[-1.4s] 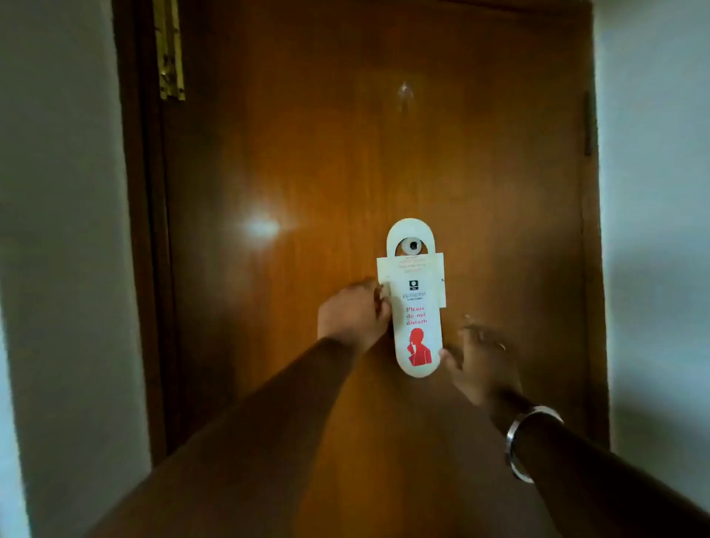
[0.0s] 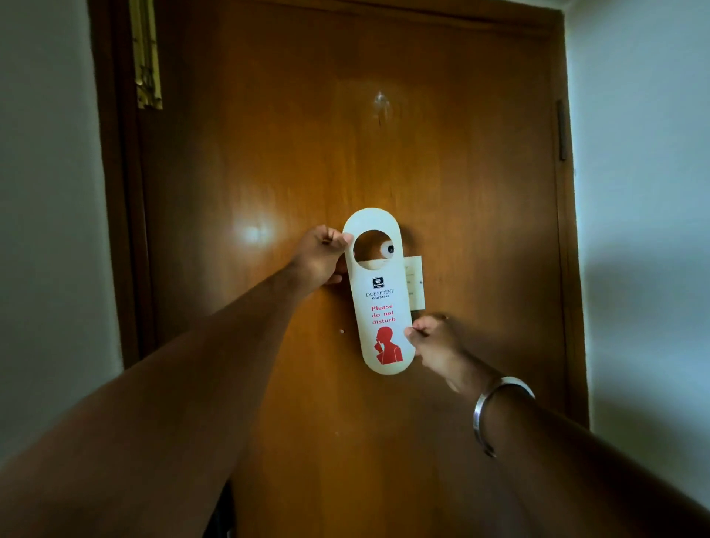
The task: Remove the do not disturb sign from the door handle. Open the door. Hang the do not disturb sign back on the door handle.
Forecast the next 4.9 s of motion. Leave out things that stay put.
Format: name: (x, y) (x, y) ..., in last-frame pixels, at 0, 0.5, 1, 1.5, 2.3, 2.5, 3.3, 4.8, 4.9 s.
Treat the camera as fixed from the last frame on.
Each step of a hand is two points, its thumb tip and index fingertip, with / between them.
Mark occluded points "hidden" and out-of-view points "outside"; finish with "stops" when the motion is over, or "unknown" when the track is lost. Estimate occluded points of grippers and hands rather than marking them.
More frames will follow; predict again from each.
white do not disturb sign: (378, 293) (276, 415) (164, 461) (158, 472) outside outside outside hidden hidden
brown wooden door with peephole and lever handle: (366, 388) (366, 388) (366, 388) (361, 433) (369, 483) (372, 522) outside outside outside
left hand: (348, 232)/(345, 246) (262, 412)/(264, 409) (156, 469)/(161, 465) (132, 486)/(142, 476) outside outside outside unknown
right hand: (405, 328)/(405, 335) (314, 456)/(316, 462) outside outside outside outside unknown

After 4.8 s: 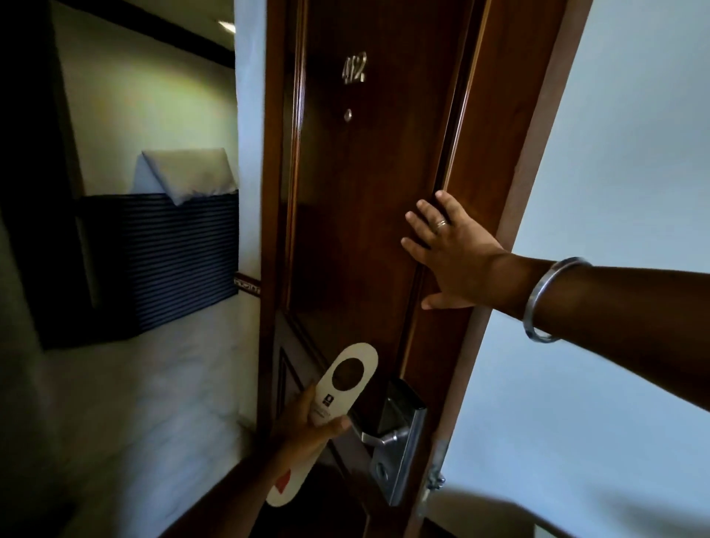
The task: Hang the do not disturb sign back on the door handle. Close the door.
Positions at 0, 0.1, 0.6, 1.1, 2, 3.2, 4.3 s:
white do not disturb sign: (323, 415) (324, 423) (339, 435) (389, 468) (384, 469) (339, 496) hidden
brown wooden door with peephole and lever handle: (366, 266) (367, 270) (369, 276) (370, 283) (370, 285) (337, 299) (186, 219)
left hand: (350, 420)/(325, 383) (348, 431)/(327, 391) (350, 450)/(351, 430) (416, 489)/(382, 437) (383, 487)/(342, 428) (331, 456)/(320, 447) (30, 257)/outside
right hand: (418, 300)/(398, 231) (419, 300)/(399, 233) (423, 302)/(400, 238) (427, 306)/(402, 241) (429, 309)/(405, 244) (355, 313)/(345, 241) (80, 243)/(93, 169)

